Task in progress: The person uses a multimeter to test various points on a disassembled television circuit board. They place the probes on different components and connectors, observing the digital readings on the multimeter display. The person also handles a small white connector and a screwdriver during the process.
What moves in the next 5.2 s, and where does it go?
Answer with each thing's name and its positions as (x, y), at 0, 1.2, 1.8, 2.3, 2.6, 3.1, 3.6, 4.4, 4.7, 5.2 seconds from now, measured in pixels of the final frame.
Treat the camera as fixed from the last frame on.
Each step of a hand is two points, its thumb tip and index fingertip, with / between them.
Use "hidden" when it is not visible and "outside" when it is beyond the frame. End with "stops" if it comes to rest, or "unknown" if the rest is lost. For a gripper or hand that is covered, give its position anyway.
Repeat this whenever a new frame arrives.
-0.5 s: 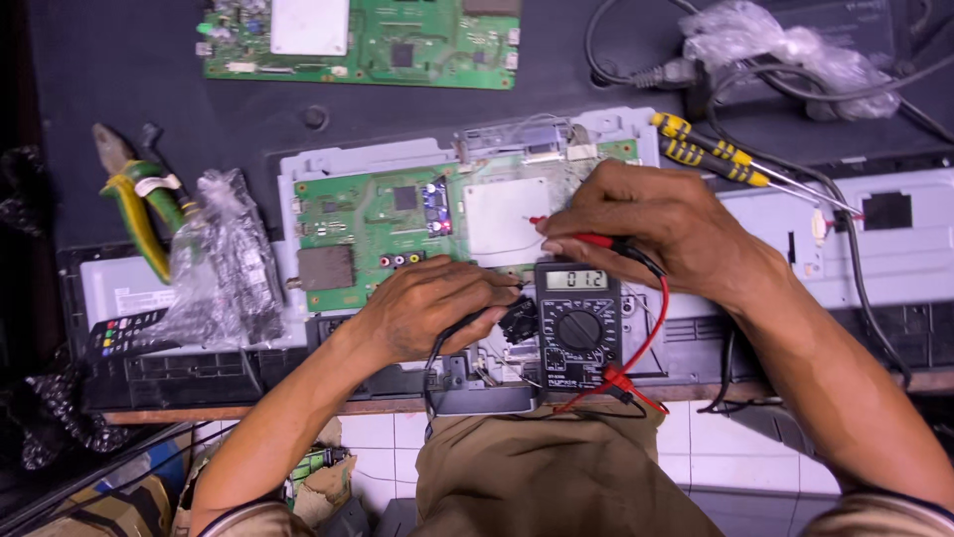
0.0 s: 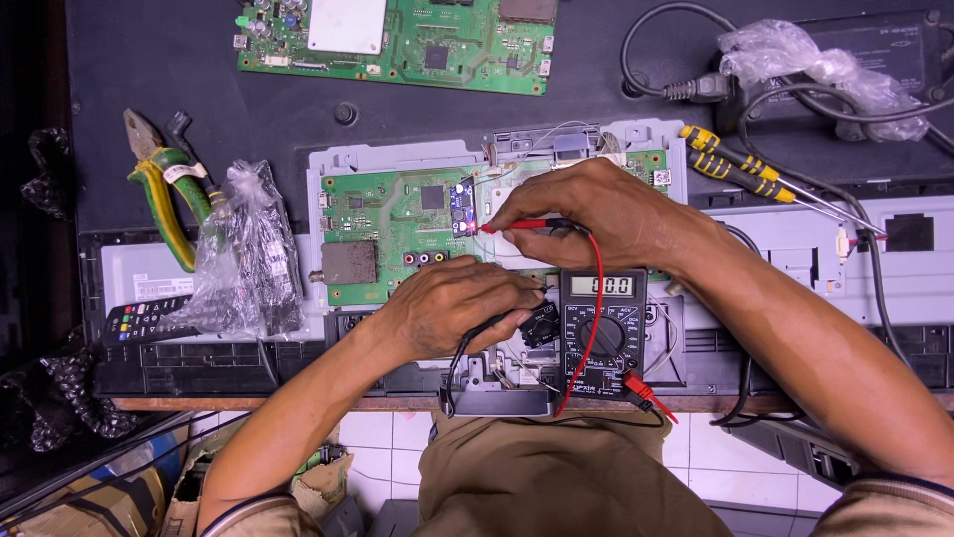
black multimeter probe: (498, 316) (498, 314) (500, 318) (495, 317) (498, 316) (497, 318) (497, 316) (498, 316) (468, 308) (400, 244)
left hand: (528, 312)/(531, 306) (529, 312)/(530, 307) (527, 314)/(533, 305) (523, 311)/(529, 305) (524, 312)/(531, 304) (534, 315)/(526, 314) (533, 312)/(529, 309) (533, 312)/(530, 311) (508, 301)/(521, 304) (426, 224)/(435, 248)

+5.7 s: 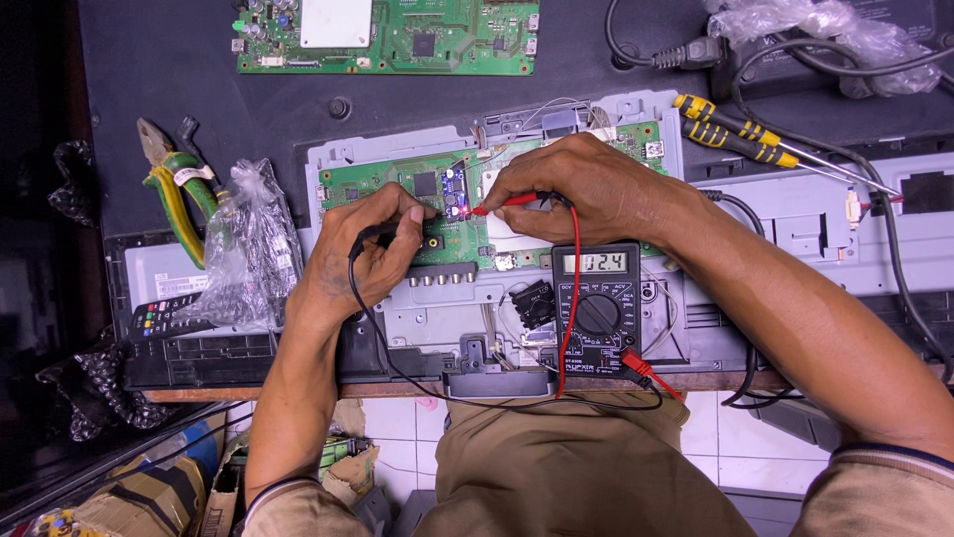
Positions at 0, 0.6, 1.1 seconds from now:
black multimeter probe: (392, 225) (398, 219) (411, 221)
left hand: (416, 200)/(423, 227) (425, 200)/(426, 222) (442, 210)/(454, 201)

